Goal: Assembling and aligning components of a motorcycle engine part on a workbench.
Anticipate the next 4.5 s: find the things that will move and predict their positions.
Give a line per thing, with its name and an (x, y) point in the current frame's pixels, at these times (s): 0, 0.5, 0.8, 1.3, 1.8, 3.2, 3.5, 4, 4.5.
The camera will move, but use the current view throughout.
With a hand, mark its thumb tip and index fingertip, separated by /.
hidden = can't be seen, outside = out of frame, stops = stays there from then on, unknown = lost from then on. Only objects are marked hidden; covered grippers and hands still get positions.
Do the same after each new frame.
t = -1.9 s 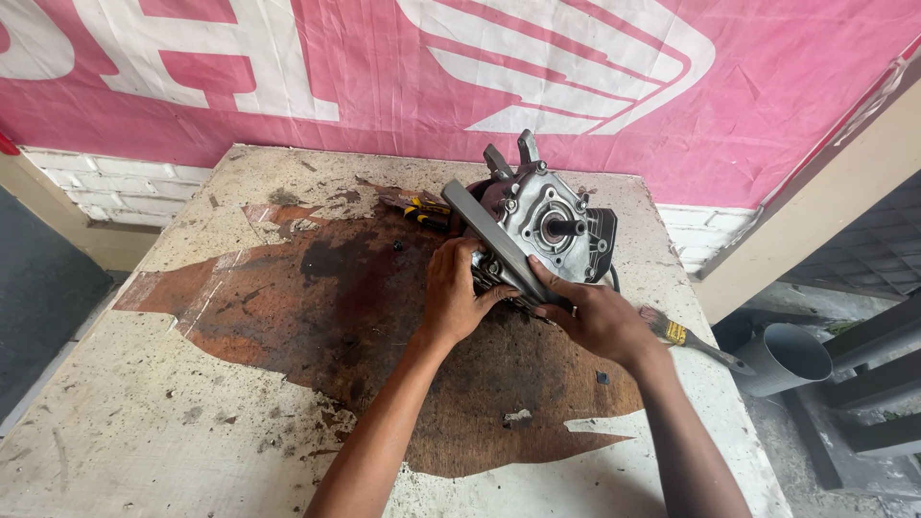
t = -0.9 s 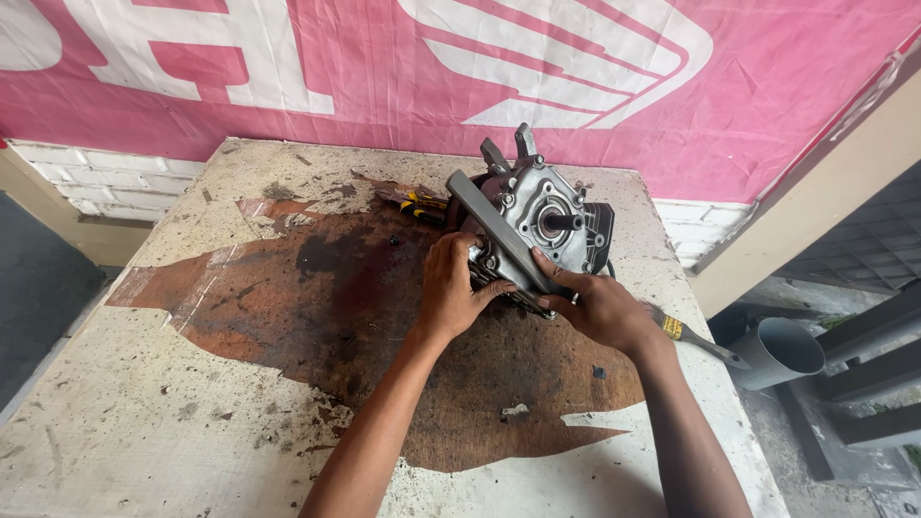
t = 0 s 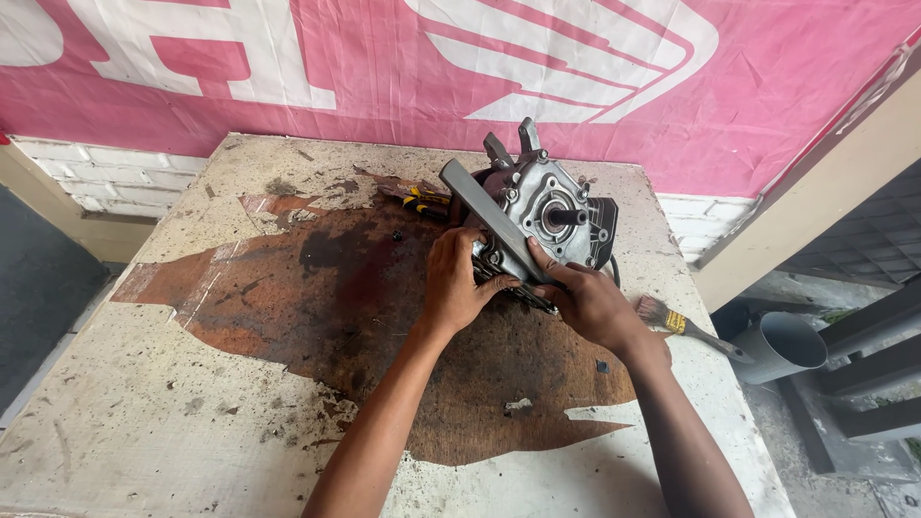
long flat gray file: (492, 220) (500, 238) (495, 228) (507, 234) (493, 224) (505, 230) (505, 229) (498, 225) (491, 220)

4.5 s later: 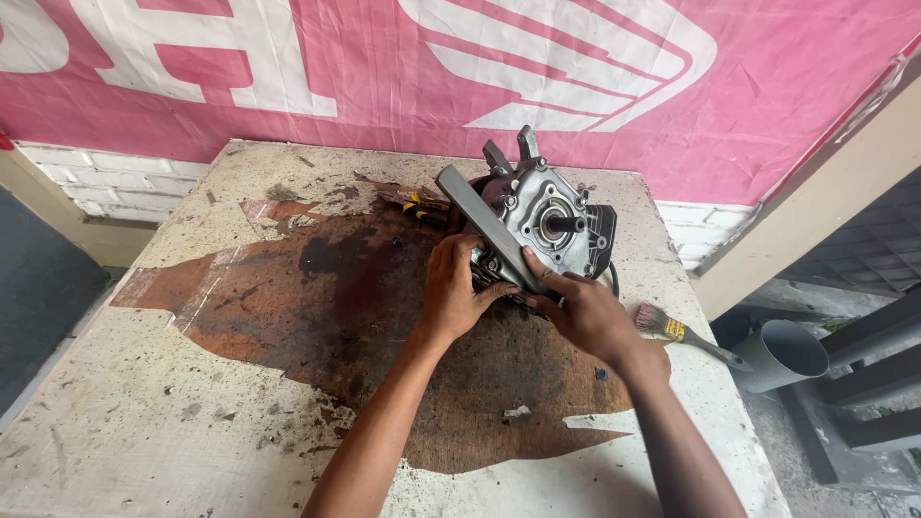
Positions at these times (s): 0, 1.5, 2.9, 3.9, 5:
long flat gray file: (489, 227) (490, 230) (510, 216) (512, 226) (517, 199)
right hand: (536, 305)/(522, 258) (543, 302)/(526, 270) (539, 305)/(535, 252) (516, 320)/(526, 255) (504, 280)/(509, 221)

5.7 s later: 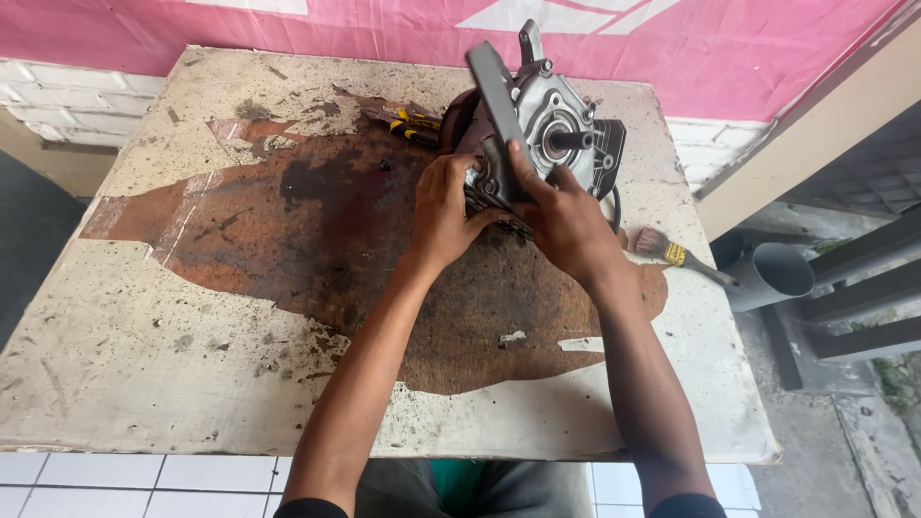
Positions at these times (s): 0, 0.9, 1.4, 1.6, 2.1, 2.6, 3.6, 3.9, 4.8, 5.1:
long flat gray file: (502, 115) (465, 147) (486, 153) (467, 148) (472, 148) (497, 159) (607, 71) (513, 159) (487, 172) (466, 158)
right hand: (521, 211)/(508, 153) (514, 193)/(517, 170) (524, 195)/(528, 166) (517, 187)/(523, 160) (522, 191)/(527, 163) (535, 204)/(535, 173) (592, 164)/(621, 129) (553, 207)/(557, 180) (527, 214)/(523, 185) (510, 206)/(513, 177)

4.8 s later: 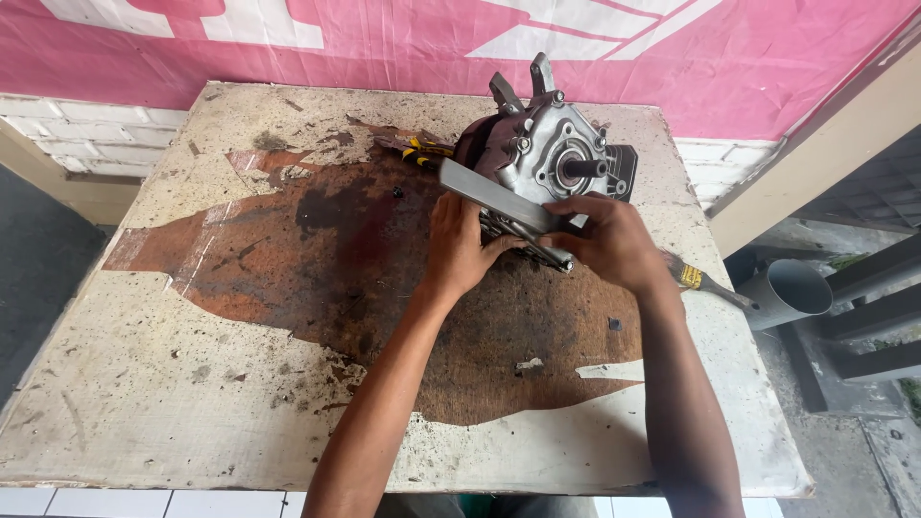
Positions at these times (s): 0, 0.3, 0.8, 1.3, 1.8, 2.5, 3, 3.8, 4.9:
long flat gray file: (504, 201) (483, 189) (506, 193) (512, 196) (496, 176) (520, 183) (488, 196) (493, 193) (520, 196)
right hand: (545, 242)/(539, 214) (528, 235)/(530, 206) (546, 240)/(541, 211) (550, 237)/(548, 209) (540, 226)/(541, 195) (555, 221)/(553, 190) (537, 229)/(532, 199) (540, 230)/(540, 199) (561, 229)/(558, 200)

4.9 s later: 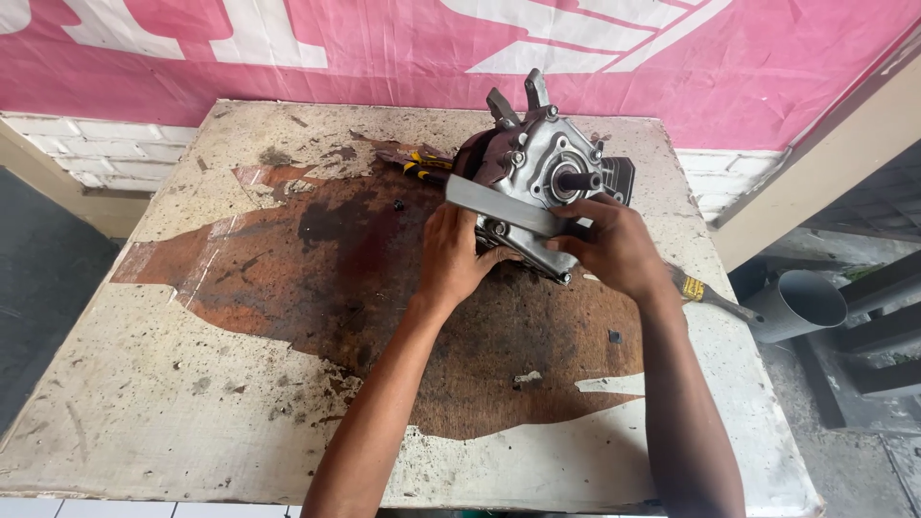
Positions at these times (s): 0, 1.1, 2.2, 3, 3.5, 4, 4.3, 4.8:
long flat gray file: (511, 211) (495, 209) (474, 207) (474, 196) (493, 208) (488, 204) (500, 203) (485, 184)
right hand: (551, 244)/(548, 215) (538, 253)/(535, 225) (524, 249)/(522, 218) (526, 246)/(526, 212) (537, 247)/(532, 221) (533, 248)/(532, 220) (538, 254)/(539, 227) (527, 248)/(530, 221)

